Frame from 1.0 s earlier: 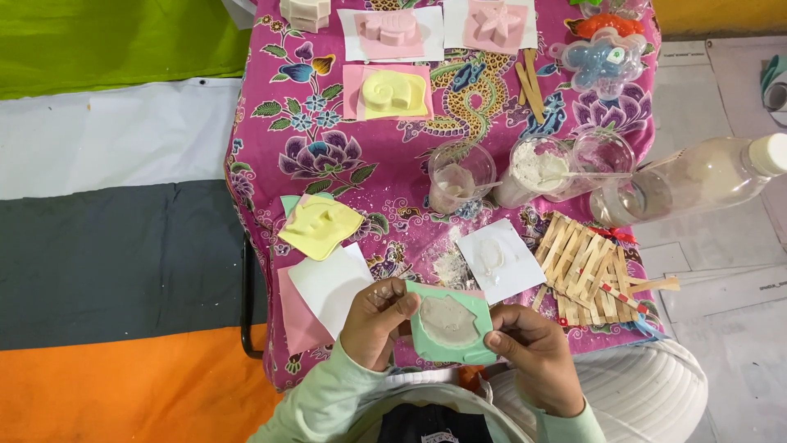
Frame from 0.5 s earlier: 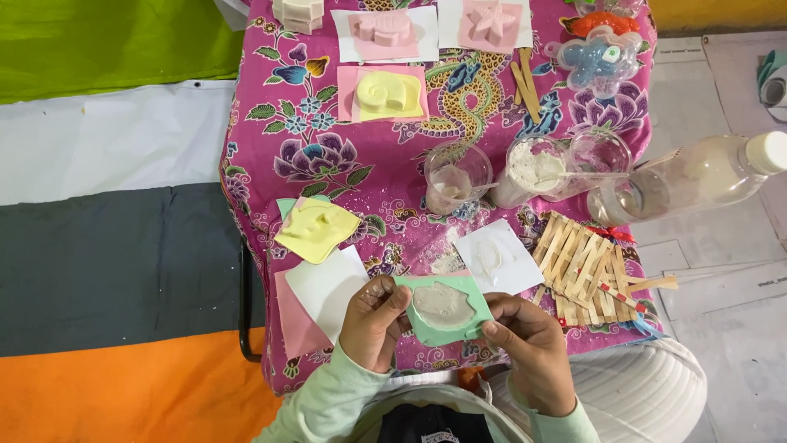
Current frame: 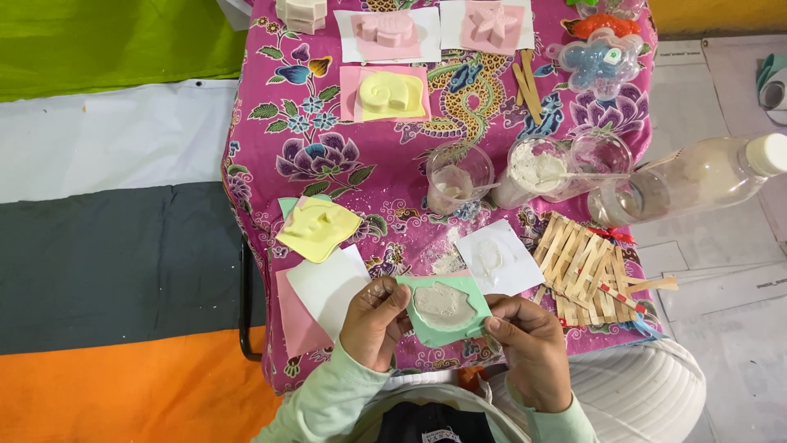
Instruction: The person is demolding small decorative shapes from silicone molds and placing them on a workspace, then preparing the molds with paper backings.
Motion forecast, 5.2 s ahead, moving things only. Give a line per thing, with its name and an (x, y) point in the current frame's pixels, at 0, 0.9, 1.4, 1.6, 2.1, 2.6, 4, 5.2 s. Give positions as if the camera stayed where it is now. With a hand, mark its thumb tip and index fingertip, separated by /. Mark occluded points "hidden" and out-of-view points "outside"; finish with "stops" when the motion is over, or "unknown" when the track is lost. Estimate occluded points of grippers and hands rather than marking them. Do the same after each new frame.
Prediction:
green silicone mold: (444, 311) (444, 300) (445, 302) (445, 304) (442, 307) (448, 279) (445, 296) (435, 299)
white plaster shell cast: (444, 305) (442, 296) (443, 298) (443, 300) (441, 303) (446, 277) (448, 289) (449, 291)
left hand: (401, 290)/(399, 300) (401, 278)/(402, 281) (400, 278)/(400, 282) (399, 281)/(401, 284) (398, 284)/(399, 286) (429, 317)/(424, 293) (409, 295)/(404, 287) (401, 296)/(400, 285)
right hand: (492, 322)/(489, 321) (489, 308)/(489, 307) (490, 308)/(489, 308) (489, 310)/(488, 312) (485, 314)/(486, 315) (486, 306)/(485, 306) (484, 295)/(484, 298) (479, 294)/(475, 299)

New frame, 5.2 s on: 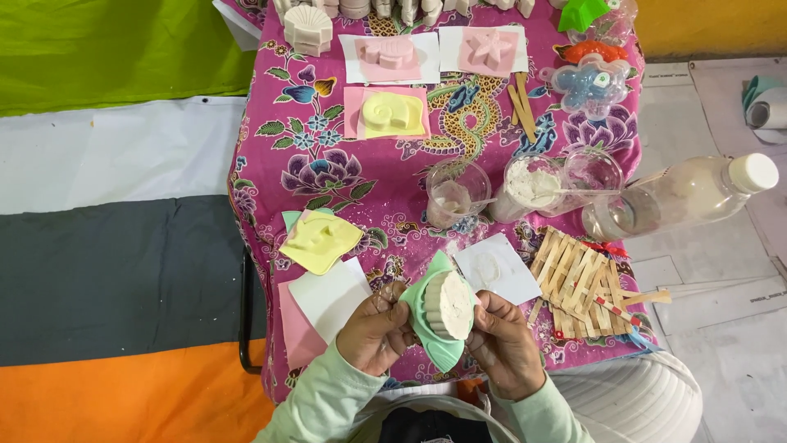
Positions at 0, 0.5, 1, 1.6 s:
green silicone mold: (437, 314) (435, 314) (435, 314) (444, 293)

